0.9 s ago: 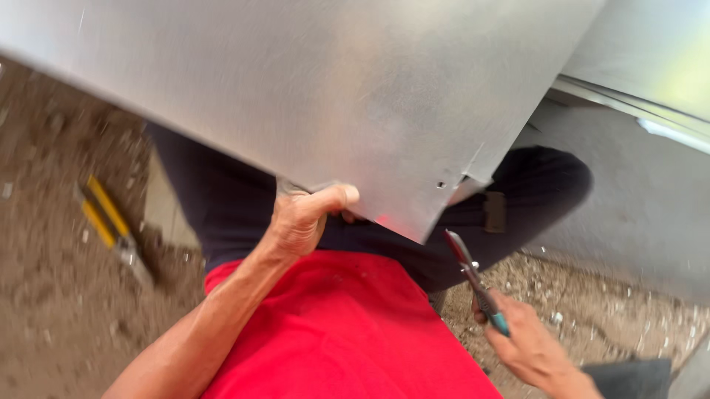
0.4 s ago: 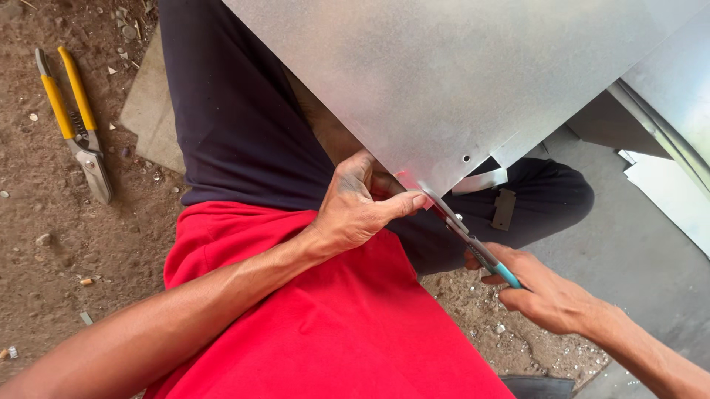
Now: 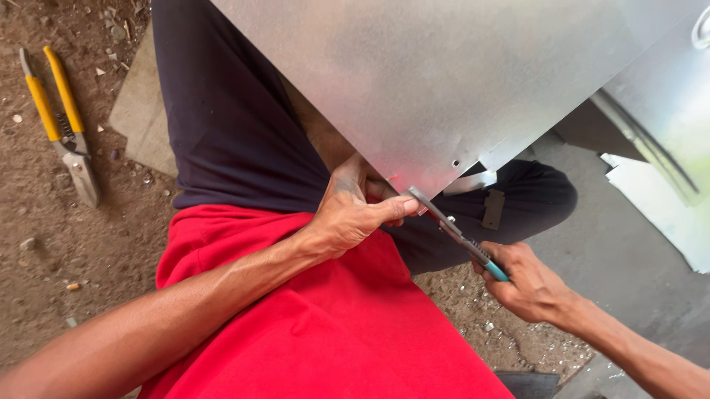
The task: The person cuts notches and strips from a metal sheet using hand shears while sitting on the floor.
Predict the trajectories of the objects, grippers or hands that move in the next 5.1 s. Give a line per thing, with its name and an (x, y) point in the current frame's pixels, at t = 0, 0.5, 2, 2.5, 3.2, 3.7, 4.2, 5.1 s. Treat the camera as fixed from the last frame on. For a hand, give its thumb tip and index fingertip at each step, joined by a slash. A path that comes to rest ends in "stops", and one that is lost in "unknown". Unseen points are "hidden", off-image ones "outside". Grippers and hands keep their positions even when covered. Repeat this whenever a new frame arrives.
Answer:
large galvanized metal sheet: (438, 61) (450, 61) (533, 63) (514, 59) (529, 63) (540, 59) (520, 55) (525, 13)
teal-handled hand shears: (457, 234) (451, 232) (501, 252) (501, 250) (516, 225) (513, 243) (489, 239) (448, 265)
small rectangular metal strip: (406, 195) (394, 209) (460, 191) (459, 193) (455, 190) (466, 195) (457, 194) (466, 196)
left hand: (415, 199)/(400, 166) (402, 207)/(406, 198) (539, 178)/(531, 176) (527, 176)/(520, 176) (561, 186)/(552, 174) (564, 174)/(553, 174) (548, 180)/(536, 168) (571, 190)/(556, 184)
right hand: (490, 280)/(489, 278) (486, 280)/(482, 280) (466, 298)/(455, 276) (495, 304)/(485, 294) (468, 266)/(458, 257) (510, 306)/(496, 283) (450, 282)/(448, 243) (418, 298)/(415, 290)

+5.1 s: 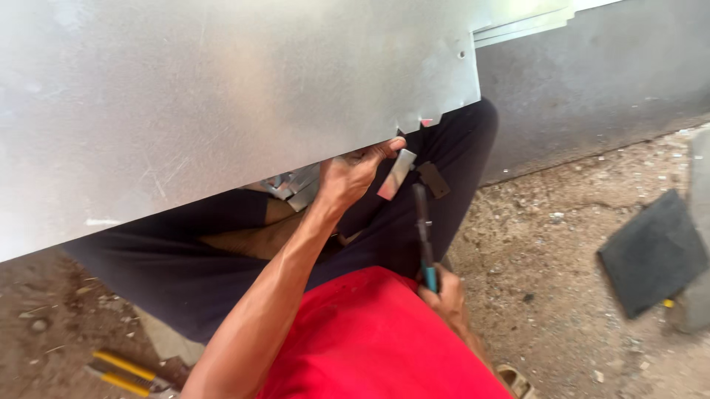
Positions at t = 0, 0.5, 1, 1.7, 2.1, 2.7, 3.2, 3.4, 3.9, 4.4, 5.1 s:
large galvanized metal sheet: (233, 94) (238, 97) (218, 96) (197, 118) (216, 112) (204, 118) (217, 106) (183, 137) (91, 162) (29, 249) (36, 261)
teal-handled hand shears: (425, 238) (424, 233) (433, 233) (354, 195) (378, 182) (356, 170) (415, 196) (395, 179) (331, 197) (260, 258) (222, 231)
left hand: (395, 141)/(394, 138) (429, 139)/(423, 141) (201, 188)/(220, 187) (252, 169)/(268, 163) (266, 166)/(272, 157) (337, 127)/(340, 125) (352, 130)/(350, 127) (326, 177)/(304, 149) outside (104, 263)/(118, 250) (78, 294)/(93, 277)
right hand: (423, 285)/(420, 278) (427, 285)/(422, 281) (426, 283)/(426, 275) (390, 244)/(376, 224) (422, 224)/(410, 218) (337, 238)/(339, 234) (414, 245)/(411, 239) (385, 240)/(380, 230) (348, 252)/(339, 244) (301, 292)/(280, 277) (262, 243)/(263, 238)

